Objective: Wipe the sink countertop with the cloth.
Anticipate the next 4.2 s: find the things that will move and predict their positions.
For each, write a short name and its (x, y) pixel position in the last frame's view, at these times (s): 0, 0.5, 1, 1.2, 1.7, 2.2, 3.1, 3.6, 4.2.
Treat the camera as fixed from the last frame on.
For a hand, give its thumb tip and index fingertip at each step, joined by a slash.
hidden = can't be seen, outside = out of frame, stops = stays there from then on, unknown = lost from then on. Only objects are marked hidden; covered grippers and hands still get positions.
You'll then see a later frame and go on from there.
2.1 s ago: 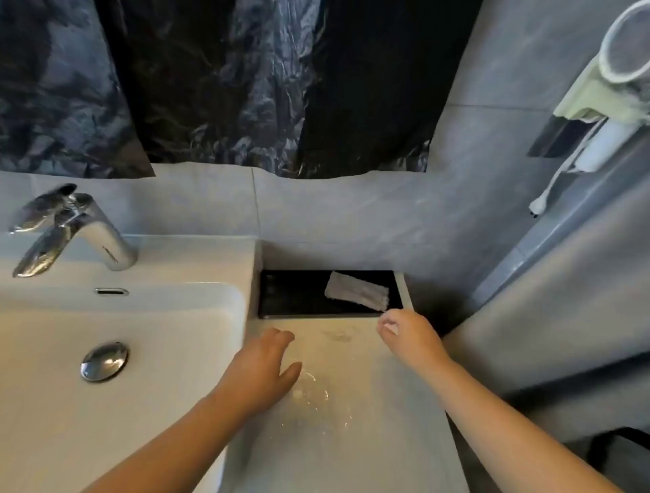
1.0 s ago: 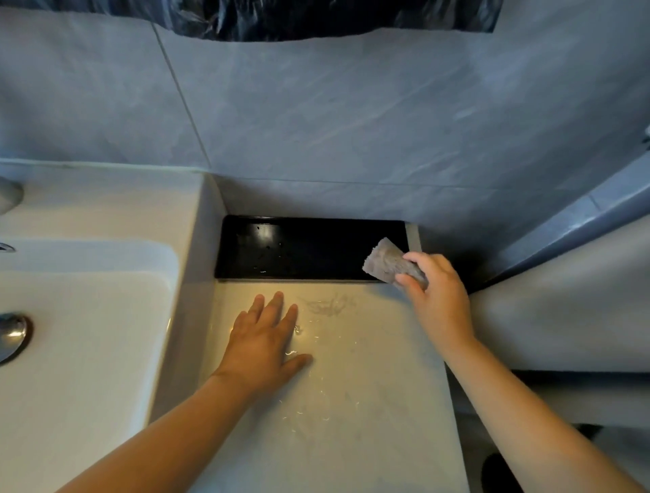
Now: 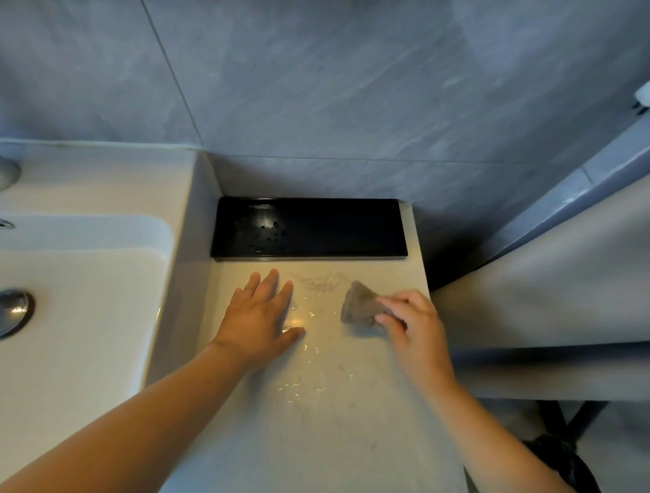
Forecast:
small gray cloth: (362, 306) (345, 286) (329, 319) (323, 268) (306, 336) (287, 273) (282, 371) (255, 273) (256, 365)
left hand: (304, 325)/(290, 276) (300, 315)/(285, 277) (281, 375)/(253, 329) (277, 374)/(253, 330) (272, 371)/(254, 327) (259, 400)/(237, 357) (265, 427)/(215, 363) (272, 424)/(219, 365) (258, 440)/(210, 409)
right hand: (380, 316)/(374, 300) (361, 292)/(356, 275) (344, 323)/(341, 305) (338, 270)/(335, 256) (325, 341)/(318, 322) (303, 270)/(297, 261) (304, 369)/(295, 355) (271, 273)/(265, 263) (283, 362)/(269, 348)

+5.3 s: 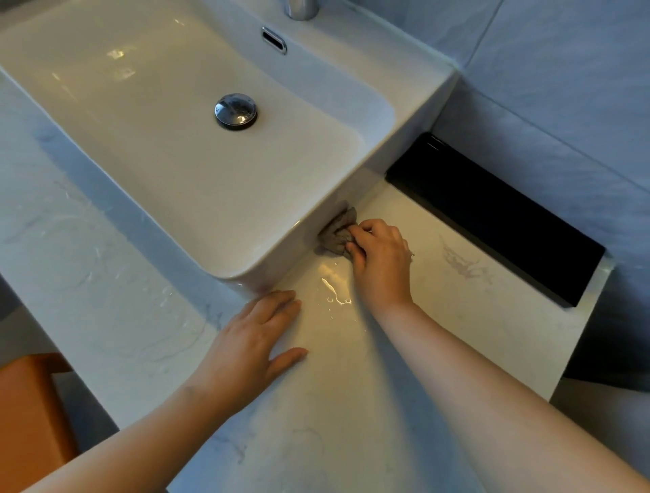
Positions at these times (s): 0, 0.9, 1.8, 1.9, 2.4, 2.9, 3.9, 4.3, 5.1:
small gray cloth: (338, 231) (325, 249) (358, 289) (344, 309) (426, 287) (380, 336) (389, 399) (488, 369) (406, 474)
left hand: (307, 349)/(295, 305) (268, 382)/(262, 317) (269, 383)/(265, 307) (271, 380)/(264, 306) (312, 414)/(313, 333) (312, 425)/(314, 331) (311, 425)/(313, 333) (310, 428)/(312, 334) outside/(309, 414)
right hand: (353, 246)/(349, 234) (342, 264)/(337, 251) (377, 302)/(375, 285) (363, 325)/(360, 306) (444, 299)/(441, 282) (398, 353)/(398, 333) (405, 421)/(407, 399) (508, 395)/(513, 372) outside/(430, 470)

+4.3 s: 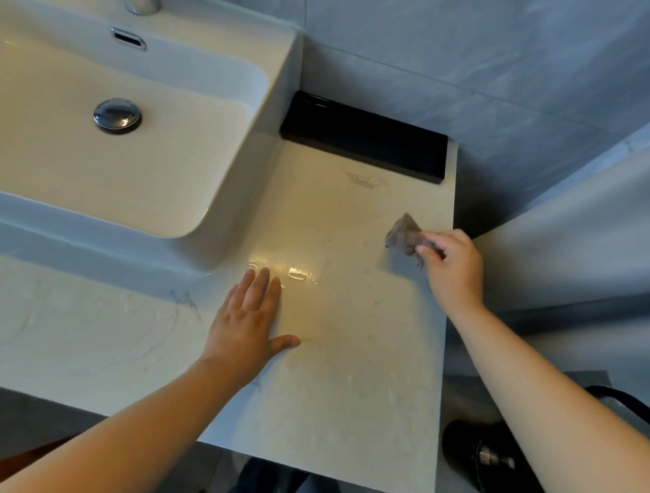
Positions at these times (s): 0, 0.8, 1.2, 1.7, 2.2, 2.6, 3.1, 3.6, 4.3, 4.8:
small gray cloth: (405, 236) (383, 332) (401, 292) (391, 319) (370, 281) (347, 305) (323, 296) (322, 252) (279, 308) (275, 221)
left hand: (304, 334)/(275, 273) (327, 387)/(299, 330) (332, 396)/(298, 332) (333, 398)/(297, 332) (332, 395)/(298, 327) (279, 382)/(243, 317) (251, 371)/(214, 310) (246, 372)/(216, 315) (232, 356)/(216, 316) (208, 360)/(196, 308)
right hand: (422, 244)/(420, 230) (402, 335)/(397, 320) (416, 303)/(417, 288) (409, 330)/(408, 311) (385, 291)/(384, 275) (367, 313)/(363, 298) (341, 304)/(338, 288) (339, 260)/(338, 246) (299, 317)/(295, 300) (290, 227)/(287, 217)

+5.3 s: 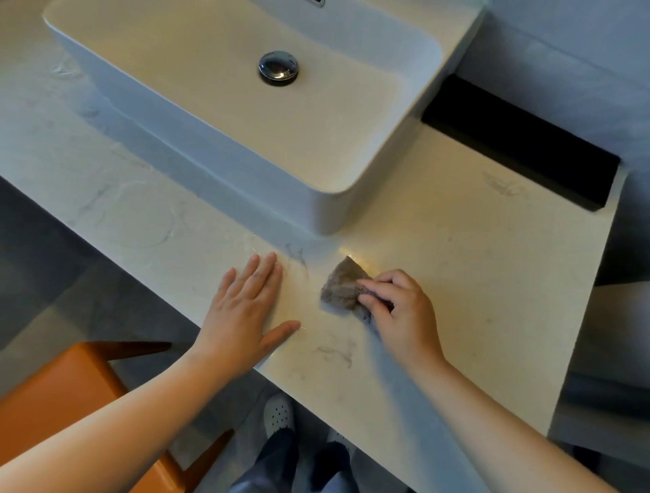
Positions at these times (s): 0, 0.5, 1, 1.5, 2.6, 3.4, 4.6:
small gray cloth: (344, 286) (363, 212) (335, 248) (323, 305) (450, 434) (485, 354) (434, 347)
left hand: (298, 320)/(278, 257) (300, 319)/(279, 260) (298, 319)/(279, 258) (302, 360)/(279, 281) (390, 465)/(361, 370) (385, 468)/(359, 367) (312, 412)/(294, 323)
right hand: (365, 295)/(358, 281) (371, 219)/(373, 203) (346, 257)/(344, 245) (338, 306)/(330, 299) (463, 458)/(467, 436) (508, 365)/(498, 351) (452, 362)/(449, 347)

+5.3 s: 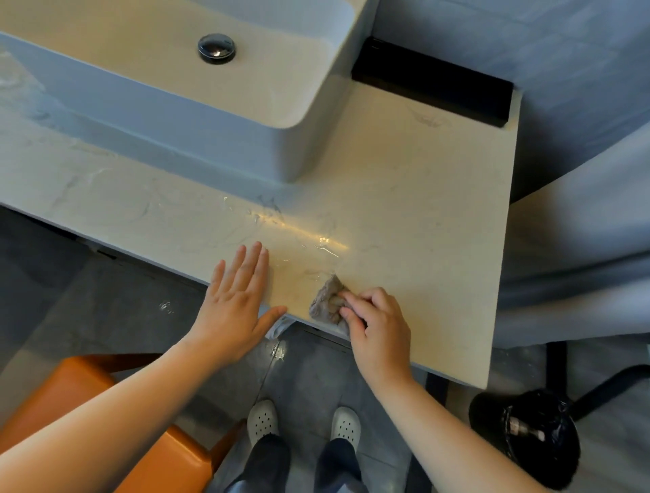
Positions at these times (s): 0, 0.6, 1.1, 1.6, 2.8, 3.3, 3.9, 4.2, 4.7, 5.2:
small gray cloth: (329, 302) (360, 206) (305, 279) (328, 202) (297, 187) (272, 244) (256, 183) (245, 206) (233, 259) (251, 232)
left hand: (288, 305)/(263, 248) (267, 299)/(237, 243) (264, 299)/(239, 243) (232, 286)/(207, 232) (227, 282)/(207, 233) (231, 282)/(208, 234) (191, 260)/(155, 217) stops
right hand: (344, 308)/(343, 291) (374, 211)/(375, 203) (319, 286)/(319, 271) (342, 206)/(343, 198) (310, 185)/(309, 179) (283, 249)/(284, 240) (268, 186)/(266, 178) (256, 208)/(257, 198) (247, 256)/(235, 249) (263, 238)/(261, 222)

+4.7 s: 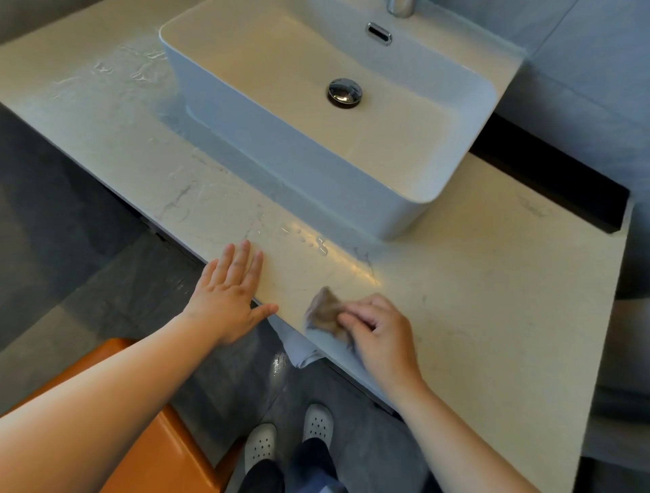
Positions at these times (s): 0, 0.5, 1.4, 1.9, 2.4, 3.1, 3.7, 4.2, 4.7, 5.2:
small gray cloth: (327, 314) (343, 284) (333, 231) (328, 227) (269, 297) (301, 211) (249, 255) (276, 194) (245, 219) (245, 216)
left hand: (278, 303)/(258, 247) (278, 302)/(258, 247) (279, 301)/(257, 244) (277, 298)/(256, 244) (220, 265)/(197, 223) (219, 271)/(195, 225) (193, 243)/(186, 211) (201, 244)/(178, 202) (199, 245)/(180, 202) (189, 240)/(181, 203)
right hand: (341, 314)/(333, 305) (354, 294)/(355, 277) (348, 243)/(350, 226) (339, 236)/(344, 220) (288, 301)/(282, 288) (315, 221)/(316, 211) (267, 259)/(258, 250) (283, 205)/(292, 191) (254, 226)/(258, 214) (254, 223)/(255, 212)

